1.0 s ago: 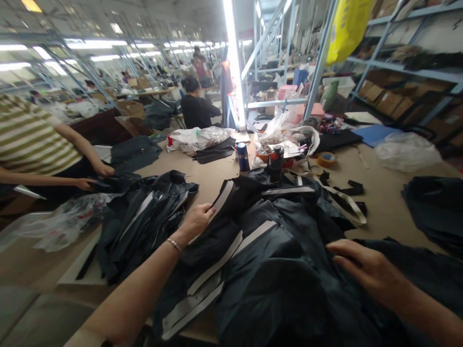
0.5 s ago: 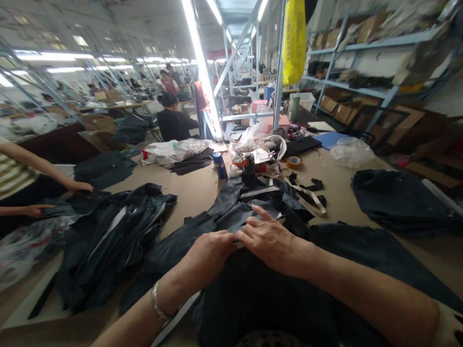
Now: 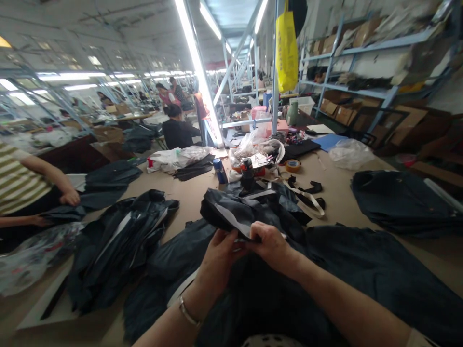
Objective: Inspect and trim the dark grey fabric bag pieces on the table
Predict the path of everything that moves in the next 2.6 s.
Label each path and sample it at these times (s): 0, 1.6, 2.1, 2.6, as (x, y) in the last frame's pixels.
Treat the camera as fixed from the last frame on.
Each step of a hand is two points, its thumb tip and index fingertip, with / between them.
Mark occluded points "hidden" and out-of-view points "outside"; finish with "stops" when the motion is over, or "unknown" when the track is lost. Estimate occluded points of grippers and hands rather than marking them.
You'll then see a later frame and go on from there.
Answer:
dark grey fabric bag piece with pale strip: (242, 241) (281, 272) (369, 278) (369, 278)
dark grey fabric bag piece with pale strip: (170, 265) (170, 265) (170, 265) (189, 261)
left hand: (237, 230)/(237, 226) (277, 223)/(279, 226) (200, 254)/(202, 249) (195, 267)/(197, 272)
right hand: (246, 244)/(255, 243) (308, 233)/(306, 231) unknown

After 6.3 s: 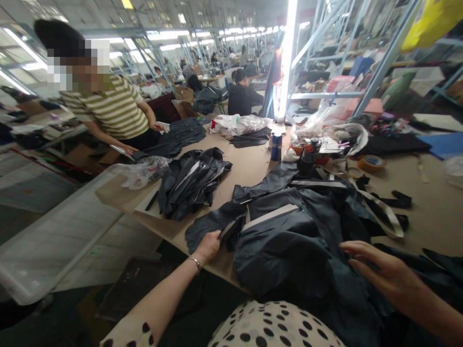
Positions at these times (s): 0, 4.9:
dark grey fabric bag piece with pale strip: (221, 229) outside
dark grey fabric bag piece with pale strip: (288, 253) (303, 251)
left hand: (221, 238)/(223, 240) (286, 209)/(284, 215)
right hand: (337, 260)/(328, 251) (350, 240)/(340, 223)

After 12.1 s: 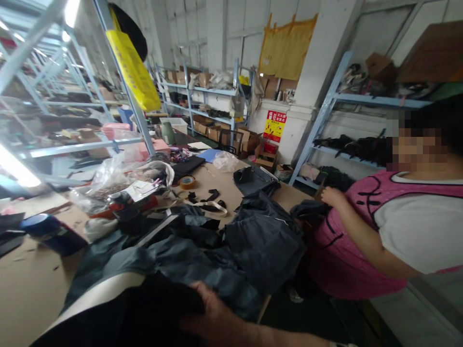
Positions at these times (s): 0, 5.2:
dark grey fabric bag piece with pale strip: (123, 313) (266, 243)
right hand: (176, 332)/(177, 297) (277, 222)/(282, 224)

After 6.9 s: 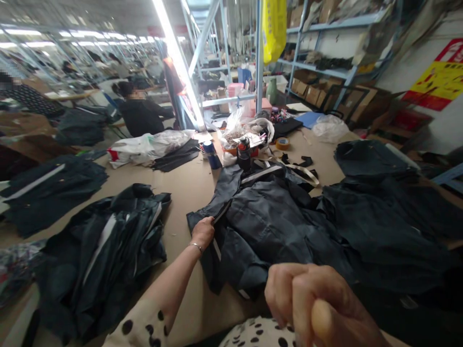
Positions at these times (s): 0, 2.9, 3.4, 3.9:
dark grey fabric bag piece with pale strip: (264, 224) (306, 239) (280, 249) (383, 236)
left hand: (213, 222)/(215, 221) (238, 189)/(237, 196) unknown
right hand: (298, 285)/(299, 328) (320, 211)/(310, 224) (322, 207)/(309, 217) (432, 217)/(432, 210)

